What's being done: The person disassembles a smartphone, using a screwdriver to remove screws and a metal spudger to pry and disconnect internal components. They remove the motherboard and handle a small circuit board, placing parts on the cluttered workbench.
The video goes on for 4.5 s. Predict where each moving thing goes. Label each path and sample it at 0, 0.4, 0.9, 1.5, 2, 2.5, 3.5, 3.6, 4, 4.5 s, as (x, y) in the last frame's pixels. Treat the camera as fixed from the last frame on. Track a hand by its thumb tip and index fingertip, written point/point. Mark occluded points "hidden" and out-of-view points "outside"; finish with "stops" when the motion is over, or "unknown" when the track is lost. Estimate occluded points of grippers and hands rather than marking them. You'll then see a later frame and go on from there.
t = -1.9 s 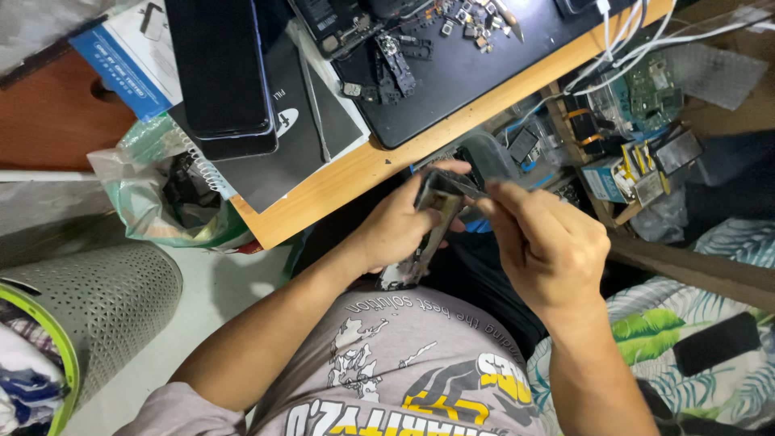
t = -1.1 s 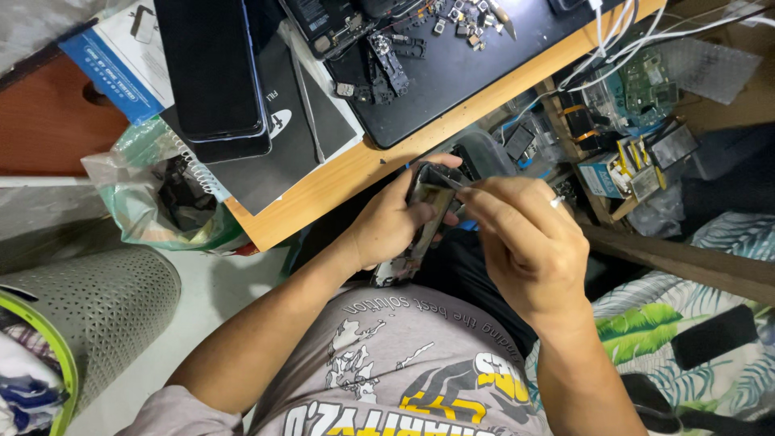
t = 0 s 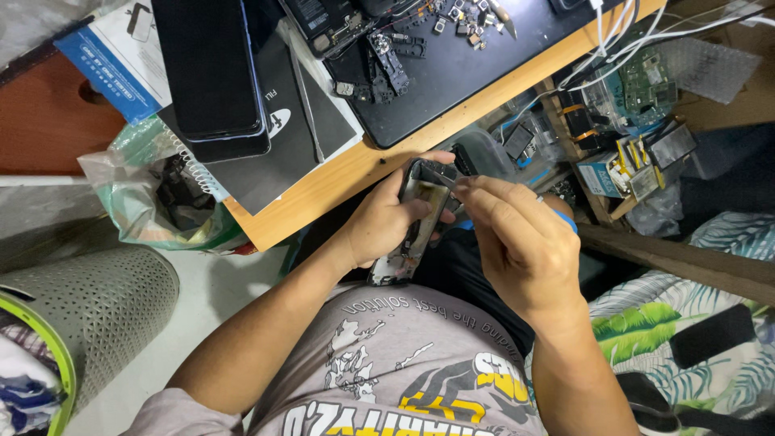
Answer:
opened smartphone: (412, 223) (411, 224) (426, 226) (420, 235) (399, 225) (391, 214) (417, 220) (416, 220) (415, 219) (407, 219)
red-capped screwdriver: (451, 179) (479, 193) (466, 216) (456, 245) (436, 235) (437, 220) (510, 206) (511, 207) (492, 194) (479, 190)
black plastic speaker cover: (434, 172) (432, 170) (443, 183) (445, 201) (413, 180) (399, 161) (426, 169) (426, 169) (430, 174) (416, 168)
left hand: (429, 208)/(451, 161) (427, 210)/(452, 160) (440, 217)/(475, 171) (435, 230)/(461, 220) (407, 213)/(432, 205) (395, 193)/(431, 168) (428, 209)/(450, 151) (429, 207)/(450, 151) (427, 208)/(450, 152) (413, 207)/(439, 152)
right hand: (471, 204)/(469, 194) (485, 204)/(491, 196) (488, 199)/(481, 191) (473, 179)/(466, 170) (403, 74)/(415, 70) (463, 164)/(452, 162) (513, 215)/(524, 205) (514, 216)/(523, 206) (499, 201)/(512, 198) (480, 201)/(497, 184)

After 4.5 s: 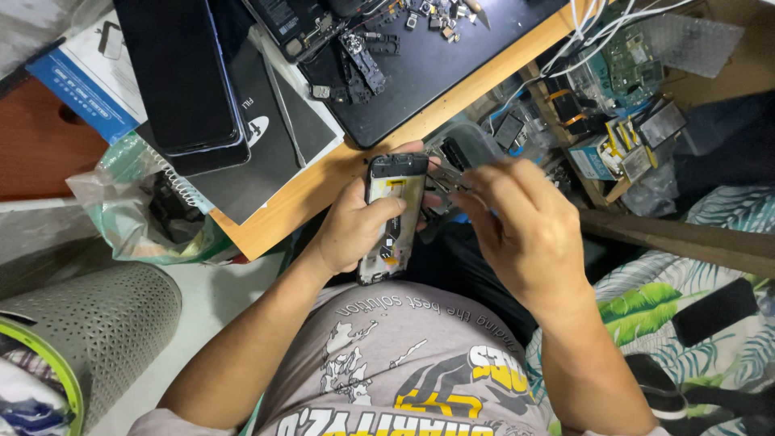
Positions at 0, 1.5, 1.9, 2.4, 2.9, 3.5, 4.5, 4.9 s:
opened smartphone: (394, 218) (391, 218) (390, 218) (395, 227) (401, 232) (392, 235) (402, 220) (403, 217)
red-capped screwdriver: (458, 184) (450, 180) (450, 180) (487, 178) (451, 234) (436, 240) (477, 194) (475, 204)
black plastic speaker cover: (398, 166) (396, 166) (396, 165) (401, 174) (415, 189) (410, 194) (412, 169) (411, 164)
left hand: (398, 205)/(420, 148) (400, 203)/(419, 149) (397, 205)/(417, 148) (405, 207)/(434, 167) (413, 220)/(447, 183) (403, 225)/(433, 204) (413, 204)/(442, 165) (412, 203)/(432, 144)
right hand: (461, 196)/(474, 177) (465, 196)/(467, 179) (462, 195)/(467, 183) (498, 185)/(501, 173) (466, 191)/(459, 187) (411, 121)/(413, 121) (468, 201)/(468, 182) (483, 212)/(491, 200)

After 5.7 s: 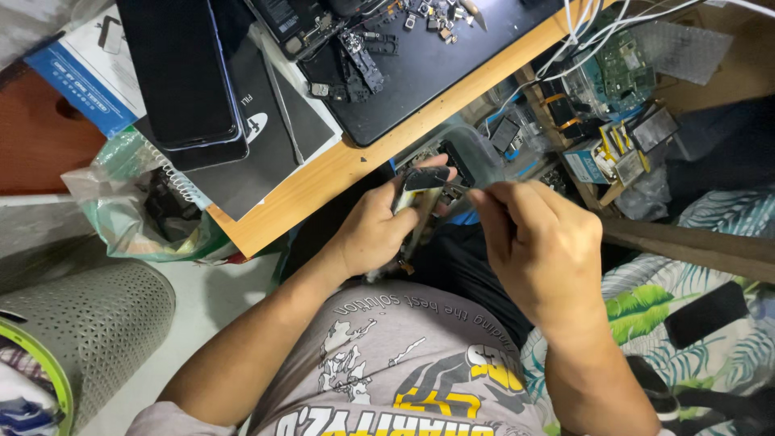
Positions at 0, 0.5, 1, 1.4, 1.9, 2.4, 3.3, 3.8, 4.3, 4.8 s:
opened smartphone: (412, 220) (406, 225) (403, 225) (400, 222) (400, 221) (400, 221) (413, 236) (398, 235) (377, 226) (386, 220)
red-capped screwdriver: (467, 190) (454, 186) (453, 187) (451, 186) (449, 186) (458, 189) (447, 245) (431, 246) (414, 234) (430, 219)
black plastic speaker cover: (426, 178) (420, 173) (418, 173) (412, 171) (412, 171) (410, 168) (433, 199) (420, 197) (387, 179) (392, 166)
left hand: (414, 212)/(445, 159) (419, 212)/(440, 161) (417, 211)/(438, 161) (413, 209)/(435, 156) (414, 206)/(432, 155) (409, 206)/(432, 155) (425, 228)/(457, 207) (412, 230)/(438, 211) (382, 215)/(416, 179) (391, 203)/(425, 160)
right hand: (476, 196)/(493, 197) (479, 211)/(467, 194) (474, 210)/(463, 193) (461, 205)/(465, 185) (471, 214)/(466, 194) (479, 207)/(480, 201) (481, 190)/(471, 180) (436, 154)/(436, 158) (382, 39)/(377, 27) (433, 216)/(423, 199)

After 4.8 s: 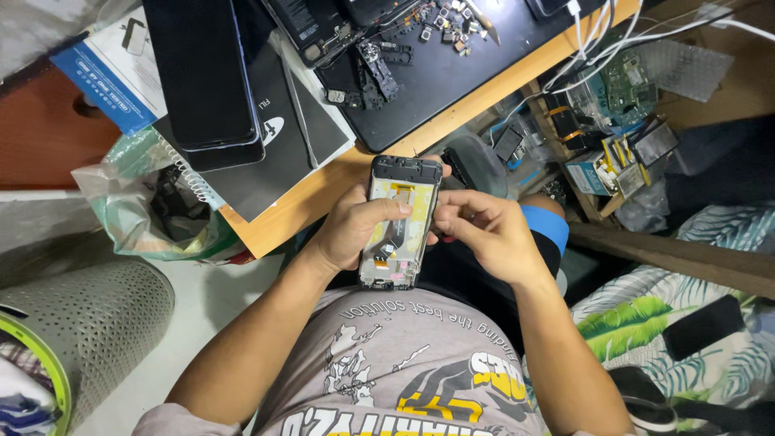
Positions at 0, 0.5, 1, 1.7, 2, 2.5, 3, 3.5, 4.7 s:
opened smartphone: (398, 223) (387, 213) (393, 209) (410, 223) (409, 230) (413, 238) (420, 243) (417, 245) (413, 245)
red-capped screwdriver: (441, 223) (503, 3) (484, 12) (504, 31) stops
black plastic speaker cover: (406, 170) (385, 153) (394, 150) (420, 168) (423, 176) (436, 196) (443, 203) (438, 195) (448, 198)
left hand: (405, 206)/(438, 164) (391, 183)/(413, 145) (348, 142)/(420, 140) (379, 155)/(438, 147) (387, 163)/(441, 157) (406, 189)/(447, 170) (418, 197)/(457, 186) (417, 189)/(453, 234) (415, 183)/(449, 225)
right hand: (443, 219)/(433, 203) (518, 26)/(517, 12) (512, 20)/(506, 2) (440, 189)/(457, 159) (439, 195)/(453, 167) (442, 212)/(462, 186) (448, 216)/(468, 196) (449, 215)/(464, 203) (448, 213)/(466, 190)

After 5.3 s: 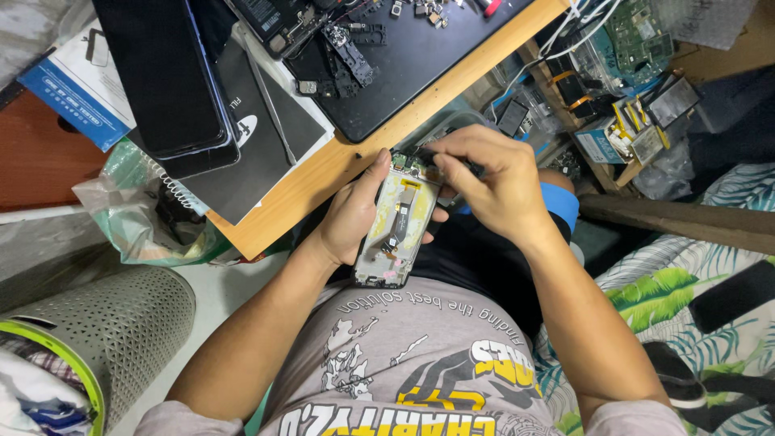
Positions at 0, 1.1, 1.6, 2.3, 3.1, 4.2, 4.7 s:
opened smartphone: (398, 222) (388, 224) (383, 220) (398, 237) (401, 238) stops
black plastic speaker cover: (429, 156) (418, 93) (412, 64) stops
left hand: (380, 151)/(439, 173) (364, 156)/(422, 153) (355, 155)/(416, 144) (396, 170)/(442, 191) (404, 178)/(442, 170) (409, 195)/(434, 165) (407, 196)/(430, 162)
right hand: (443, 160)/(433, 148) (446, 95)/(449, 90) (436, 66)/(437, 64) (418, 190)/(425, 175) (416, 202)/(417, 190) (434, 204)/(443, 190) (435, 202)/(444, 194)

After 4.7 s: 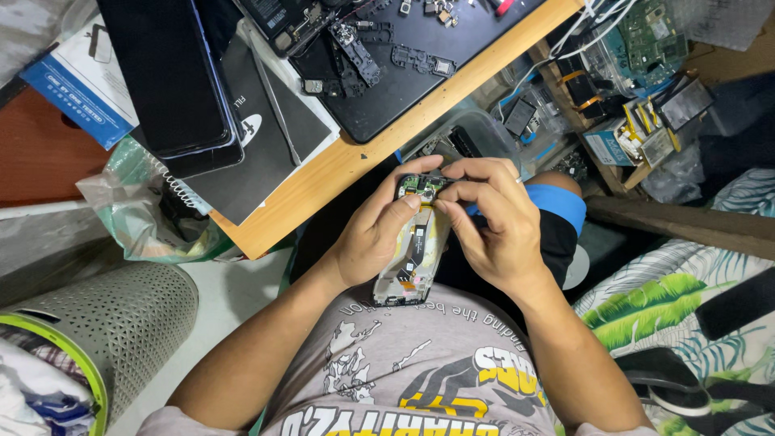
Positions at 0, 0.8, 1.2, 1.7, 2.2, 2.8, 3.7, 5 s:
opened smartphone: (411, 240) (407, 238) (409, 254) (401, 239) (406, 236) (424, 241) (431, 249) (430, 248)
metal spudger: (276, 105) (276, 105) (276, 105) (256, 82) (404, 126) (548, 180) (548, 167) (500, 151)
left hand: (411, 197)/(435, 163) (397, 192)/(425, 175) (402, 198)/(412, 193) (393, 187)/(412, 169) (397, 192)/(418, 172) (424, 197)/(443, 173) (436, 212)/(456, 184) (436, 210)/(456, 184)
right hand: (439, 203)/(449, 196) (457, 70)/(462, 68) (310, 146)/(291, 131) (288, 164)/(275, 143) (395, 164)/(411, 142) (561, 178)/(570, 172) (547, 166)/(557, 152) (504, 145)/(501, 144)

